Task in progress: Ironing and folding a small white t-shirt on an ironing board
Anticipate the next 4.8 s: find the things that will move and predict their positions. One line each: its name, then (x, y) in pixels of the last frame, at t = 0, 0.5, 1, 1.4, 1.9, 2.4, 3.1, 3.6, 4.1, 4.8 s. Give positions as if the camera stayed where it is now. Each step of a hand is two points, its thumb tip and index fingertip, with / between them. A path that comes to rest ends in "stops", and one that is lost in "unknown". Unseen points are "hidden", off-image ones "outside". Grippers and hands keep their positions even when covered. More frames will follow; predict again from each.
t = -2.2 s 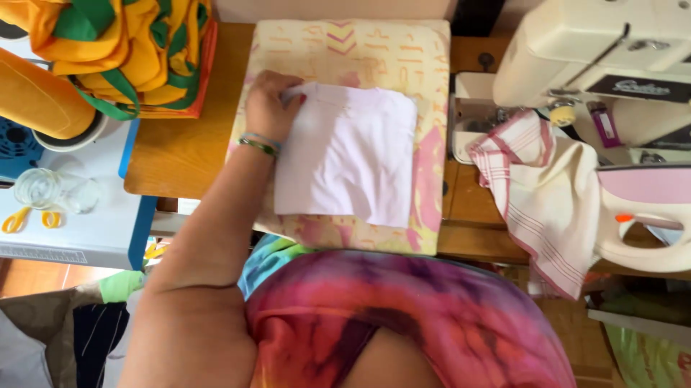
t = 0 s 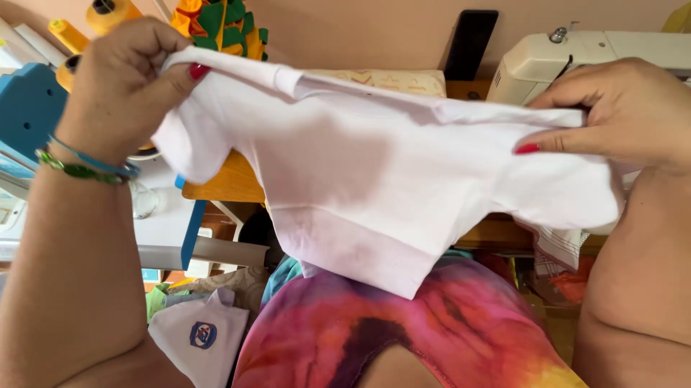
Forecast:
small white t-shirt: (367, 172) (367, 161) (367, 155) (373, 152) (369, 152) (363, 159) (359, 170) (357, 173) (359, 165) (358, 150)

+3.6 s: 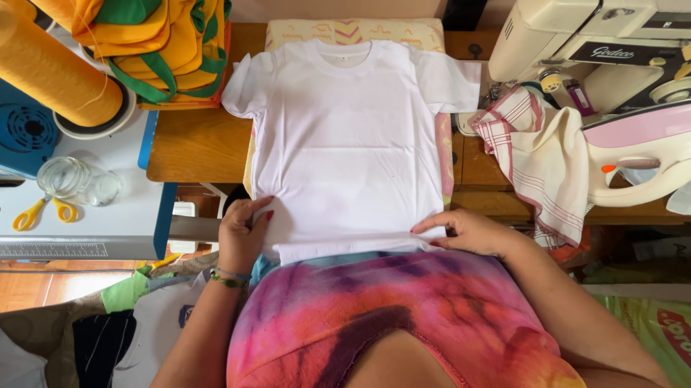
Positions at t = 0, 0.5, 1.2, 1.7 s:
small white t-shirt: (348, 149) (349, 139) (348, 122) (359, 131)
left hand: (266, 214)/(267, 198) (261, 203)/(260, 196) (285, 146)/(277, 137) (283, 129)/(276, 124)
right hand: (431, 241)/(409, 227) (430, 238)/(411, 238) (429, 186)/(430, 183) (434, 149)/(434, 147)

